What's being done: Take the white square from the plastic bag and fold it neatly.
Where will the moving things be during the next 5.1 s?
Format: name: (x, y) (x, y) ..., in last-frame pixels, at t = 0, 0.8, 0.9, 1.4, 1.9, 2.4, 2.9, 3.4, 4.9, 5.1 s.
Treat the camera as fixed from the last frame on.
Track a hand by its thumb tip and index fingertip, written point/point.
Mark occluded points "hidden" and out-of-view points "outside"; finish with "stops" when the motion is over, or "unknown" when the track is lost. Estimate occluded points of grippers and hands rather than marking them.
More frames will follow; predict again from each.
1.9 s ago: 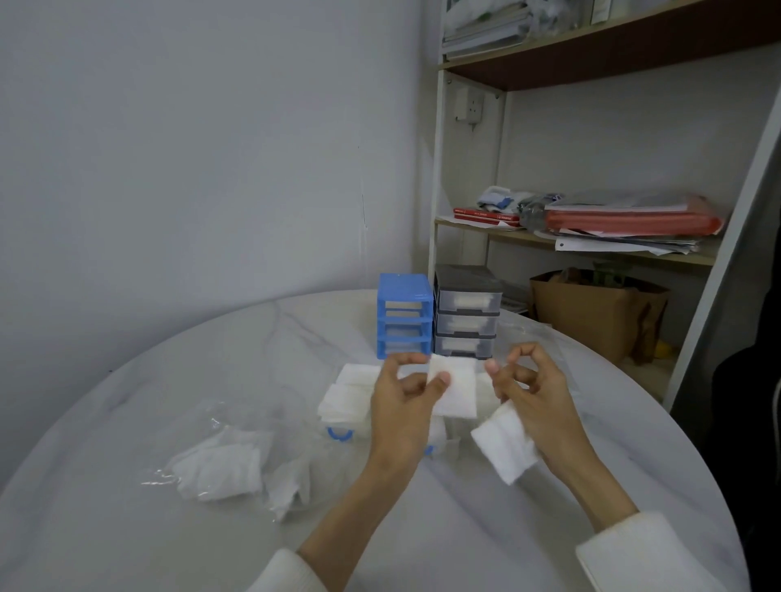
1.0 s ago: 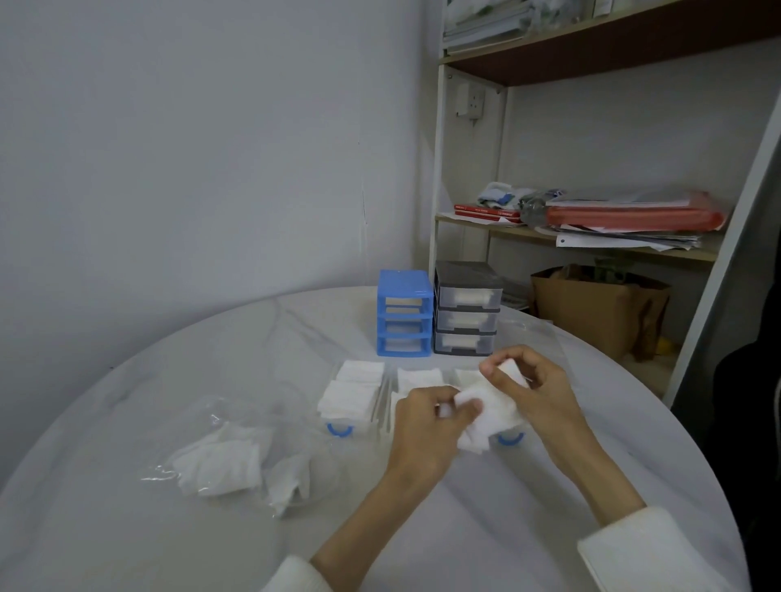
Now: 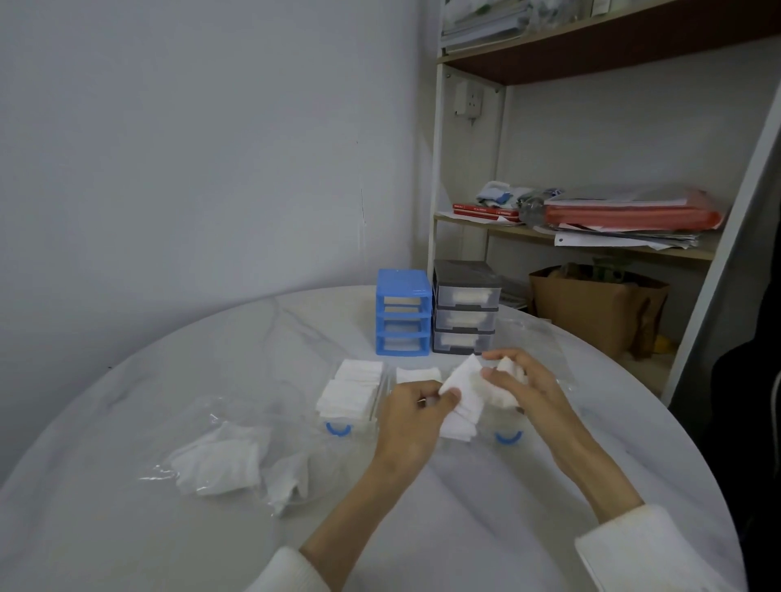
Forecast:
white cotton square: (458, 425) (460, 410) (461, 413) (466, 419) (503, 377) (485, 366) (475, 372) (483, 372) hidden hidden
white cotton square: (465, 386) (462, 403) (463, 405) (466, 409) (503, 375) (485, 364) (475, 370) (483, 370) hidden hidden
white cotton square: (504, 382) (497, 388) (499, 389) (500, 391) (549, 378) (519, 357) (514, 365) (512, 358) (483, 373) (483, 373)
left hand: (459, 385)/(454, 409) (433, 383)/(455, 358) (436, 382)/(459, 360) (465, 385)/(468, 354) (447, 382)/(457, 363) (459, 357)/(474, 342) (489, 396)/(484, 361) (488, 382)/(488, 363) (483, 371)/(483, 368) (482, 387)/(481, 365)
right hand: (484, 368)/(479, 360) (459, 380)/(460, 384) (458, 381)/(461, 384) (460, 382)/(463, 378) (520, 360)/(519, 367) (494, 350)/(499, 355) (491, 365)/(492, 366) (513, 349)/(501, 341) (500, 390)/(515, 395) (505, 398)/(513, 395)

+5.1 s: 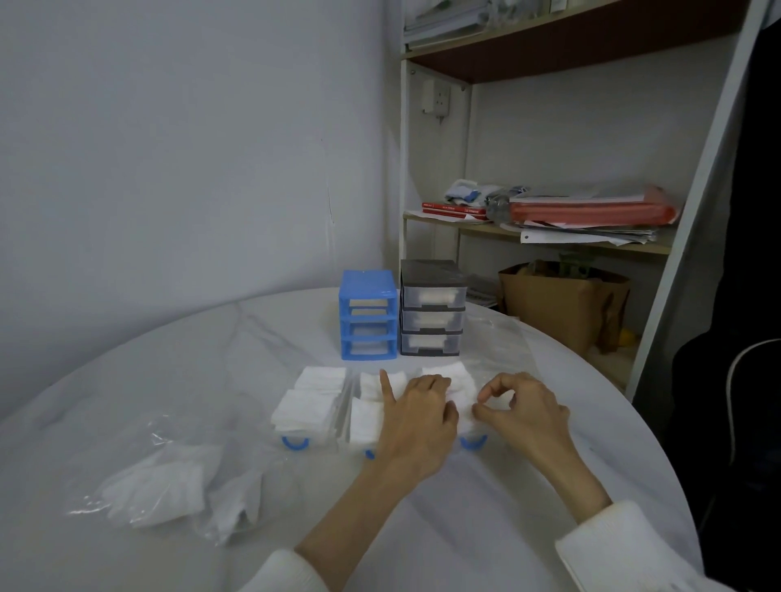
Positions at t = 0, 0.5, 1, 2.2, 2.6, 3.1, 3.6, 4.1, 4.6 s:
clear plastic bag: (171, 481) (171, 481) (171, 481) (198, 490) (211, 492) (214, 502) (223, 480) (227, 497) (189, 486)
wad of white cotton squares: (162, 486) (162, 486) (162, 486) (175, 497) (191, 500) (189, 514) (238, 525) (344, 521) hidden
left hand: (447, 390)/(446, 367) (451, 382)/(446, 367) (354, 384)/(372, 355) (108, 493)/(156, 427) (115, 486)/(169, 437) (126, 500)/(170, 473) (133, 492)/(173, 460) (142, 507)/(181, 452) (250, 462)/(294, 421)
right hand: (470, 400)/(478, 397) (478, 397)/(470, 399) (410, 408)/(388, 419) (206, 522)/(139, 498) (215, 521)/(200, 506) (203, 544)/(147, 510) (227, 541)/(238, 525) (346, 550)/(322, 526) (364, 504)/(363, 463)

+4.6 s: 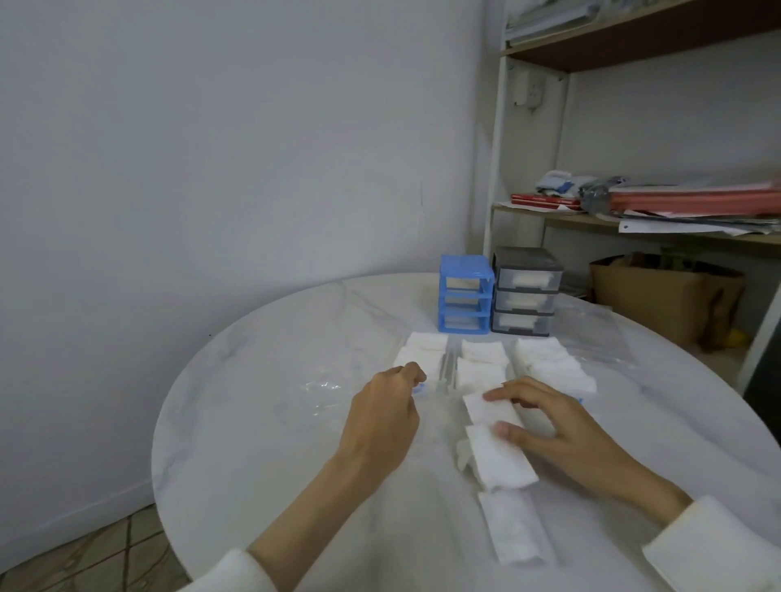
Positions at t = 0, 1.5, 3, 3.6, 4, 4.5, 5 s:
white cotton square: (491, 410) (465, 370) (432, 332) (426, 340) stops
white cotton square: (500, 456) (510, 443) stops
left hand: (390, 389)/(419, 365) (456, 347)/(465, 355) (416, 356)/(424, 349) (397, 347)/(394, 327) (401, 350)/(401, 334) (409, 345)/(406, 326) (417, 352)/(414, 328)
right hand: (485, 425)/(479, 399) (474, 356)/(482, 359) (446, 327)/(440, 319) (436, 332)/(431, 327) (421, 345)/(413, 341) (420, 344)/(411, 329) (430, 339)/(421, 323)

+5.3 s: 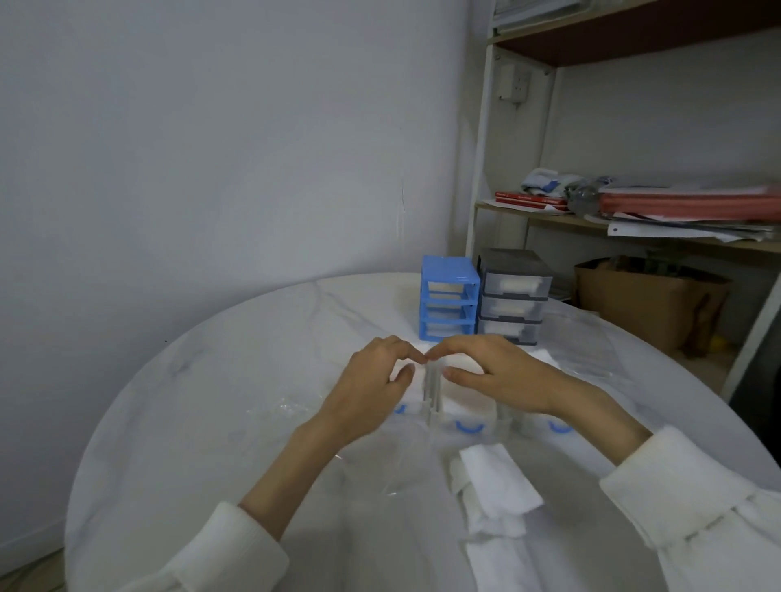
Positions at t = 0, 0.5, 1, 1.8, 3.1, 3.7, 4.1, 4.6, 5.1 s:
white cotton square: (500, 480) (504, 497) (505, 471) (514, 403) (449, 348) (412, 344) (404, 351) stops
white cotton square: hidden (469, 498) (459, 456) (424, 384) (404, 378) stops
left hand: (409, 358)/(426, 353) (466, 467)/(477, 448) (474, 449)/(472, 450) (413, 366)/(422, 376) (387, 349)/(384, 345) (408, 372)/(378, 342) stops
right hand: (436, 365)/(418, 354) (487, 479)/(481, 470) (500, 454)/(503, 450) (524, 386)/(532, 385) (458, 349)/(451, 330) (426, 344)/(417, 327) (415, 347)/(407, 332) (408, 337)/(403, 325) (408, 348)/(396, 341)

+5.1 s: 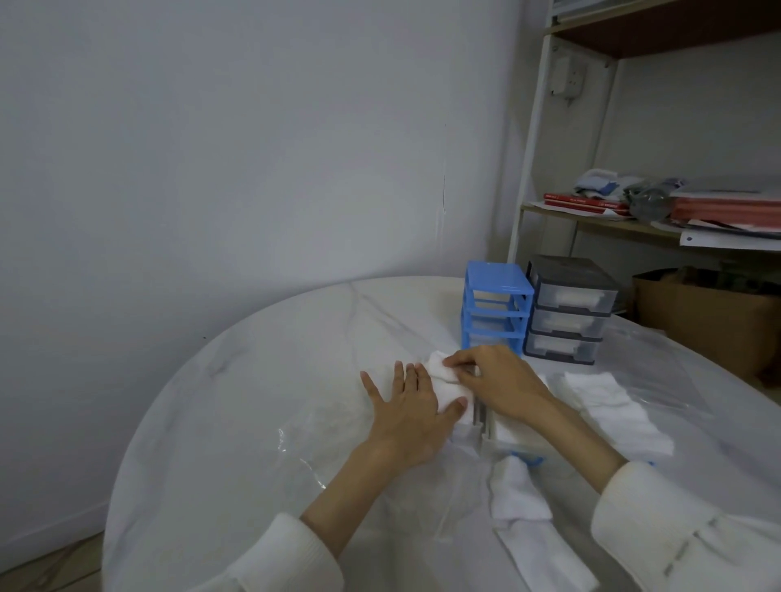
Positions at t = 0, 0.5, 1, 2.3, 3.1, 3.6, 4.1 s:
white cotton square: (451, 398) (462, 407) (477, 419) stops
white cotton square: (517, 489) (517, 489) (515, 504) (497, 392) (473, 376) (471, 376) (503, 387)
white cotton square: (545, 557) (545, 557) (548, 570) (588, 386) (518, 382) (506, 387) hidden
left hand: (458, 394)/(418, 358) (476, 393)/(490, 390) (533, 519)/(536, 477) (490, 386)/(500, 377) (458, 364)/(449, 339) (455, 365)/(449, 340) (493, 384)/(479, 363)
right hand: (454, 363)/(441, 354) (517, 408)/(499, 415) (542, 562)/(564, 550) (602, 377)/(604, 355) (528, 370)/(521, 342) (512, 378)/(496, 382) (517, 365)/(507, 364)

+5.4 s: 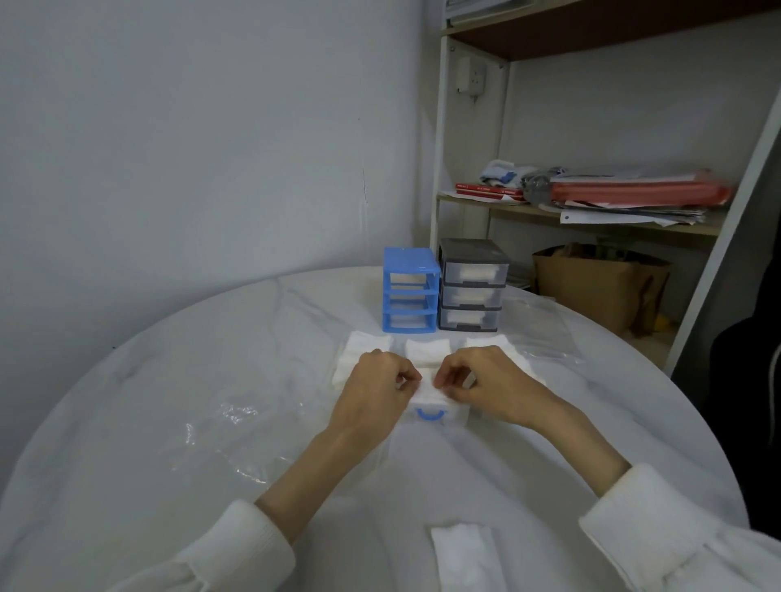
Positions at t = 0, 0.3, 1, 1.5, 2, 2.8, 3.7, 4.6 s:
white cotton square: (465, 558) (465, 558) (465, 531) (469, 473) (469, 461) (472, 440) (488, 343) (497, 349)
left hand: (413, 373)/(420, 368) (412, 360)/(423, 358) (421, 392)/(413, 375) (426, 383)/(412, 355) (425, 359)/(432, 358) (435, 384)/(447, 384) (412, 362)/(433, 366) (443, 376)/(442, 343)
right hand: (446, 387)/(433, 385) (449, 384)/(433, 385) (454, 532)/(463, 520) (459, 463)/(451, 457) (458, 443)/(452, 439) (476, 423)/(490, 420) (500, 334)/(490, 327) (466, 360)/(465, 333)

